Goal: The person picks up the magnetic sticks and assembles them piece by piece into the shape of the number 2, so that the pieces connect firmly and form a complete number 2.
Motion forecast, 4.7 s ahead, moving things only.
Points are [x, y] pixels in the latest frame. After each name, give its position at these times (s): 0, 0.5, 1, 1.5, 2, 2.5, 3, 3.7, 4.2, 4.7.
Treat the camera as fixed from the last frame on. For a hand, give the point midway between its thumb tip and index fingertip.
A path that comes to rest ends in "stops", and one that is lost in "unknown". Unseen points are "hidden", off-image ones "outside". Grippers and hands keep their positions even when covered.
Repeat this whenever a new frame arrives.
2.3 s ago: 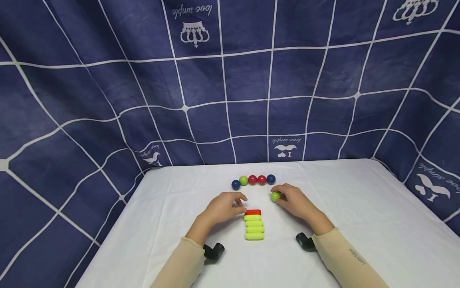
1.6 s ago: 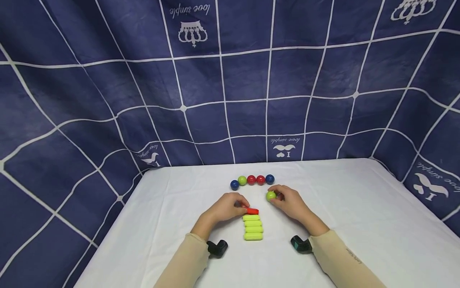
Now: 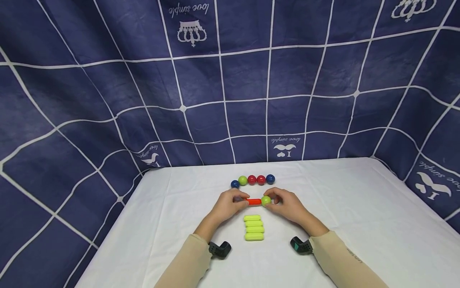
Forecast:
blue magnetic ball: [235, 185] [235, 185] [235, 186] [236, 189] [236, 192] [241, 197] stops
left hand: [247, 202] [234, 186] [236, 189] [236, 193] [235, 195] [239, 199] stops
right hand: [263, 203] [264, 203] [263, 203] [263, 203] [263, 203] [265, 202] [265, 201] [266, 196] [256, 216] [256, 220]

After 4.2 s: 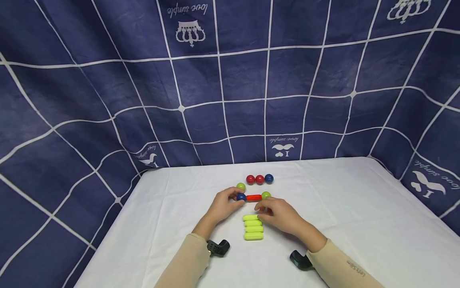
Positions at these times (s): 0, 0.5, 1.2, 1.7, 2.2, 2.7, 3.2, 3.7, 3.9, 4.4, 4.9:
lime green magnetic stick: [251, 218] [251, 217] [255, 214] [264, 206] [275, 200] [274, 200] [268, 204] stops
right hand: [255, 216] [255, 219] [260, 216] [268, 206] [279, 202] [277, 204] [268, 210] [267, 210] [268, 208] [270, 201] [255, 188]

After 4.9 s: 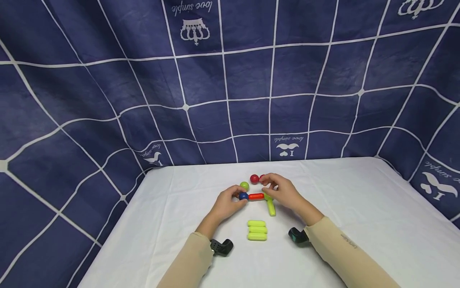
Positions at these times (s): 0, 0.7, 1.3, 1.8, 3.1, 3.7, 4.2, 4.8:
lime green magnetic ball: [244, 186] [244, 186] [245, 185] [253, 181] [272, 218] [273, 218] [273, 216] [272, 215]
left hand: [245, 198] [244, 199] [244, 198] [244, 198] [251, 191] [262, 194] stops
right hand: [259, 187] [242, 187] [243, 187] [251, 183] [271, 221] [272, 221] [272, 219] [269, 217]

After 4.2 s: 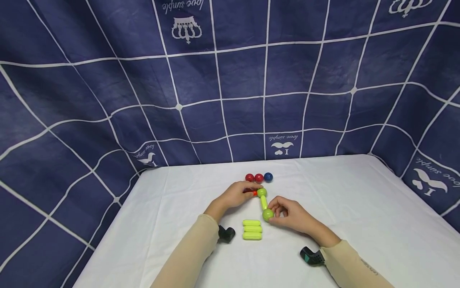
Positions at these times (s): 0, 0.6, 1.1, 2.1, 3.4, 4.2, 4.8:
lime green magnetic stick: [252, 223] [252, 223] [252, 223] [252, 223] [249, 215] [252, 213] [254, 213]
left hand: [257, 193] [256, 192] [244, 180] [246, 221] [244, 217] stops

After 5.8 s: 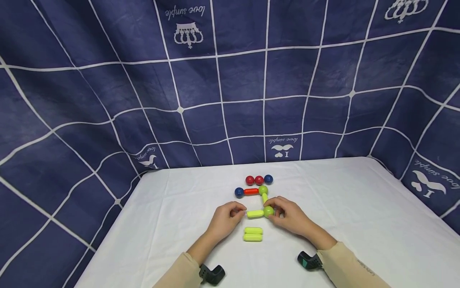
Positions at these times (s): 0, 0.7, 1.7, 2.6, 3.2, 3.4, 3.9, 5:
red magnetic ball: [250, 181] [250, 181] [250, 181] [250, 180] [246, 179] [243, 178] [236, 182] [239, 212]
left hand: [243, 214] [238, 206] [243, 179] [248, 181] [245, 180] [242, 180] [234, 183] [239, 214]

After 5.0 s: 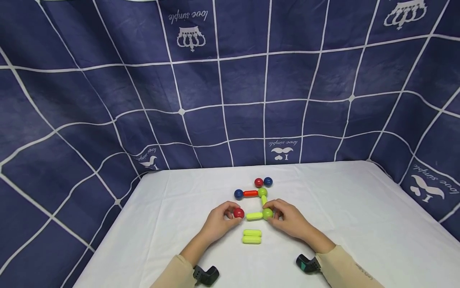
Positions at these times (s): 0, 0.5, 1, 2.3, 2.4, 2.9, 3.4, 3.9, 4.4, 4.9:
lime green magnetic stick: [252, 233] [252, 233] [252, 233] [252, 233] [252, 233] [252, 233] [251, 231] [248, 225] [236, 220] [233, 219]
left hand: [239, 216] [240, 219] [240, 217] [234, 214] [235, 214] [246, 227] [247, 233] [243, 230] [229, 226] [227, 226]

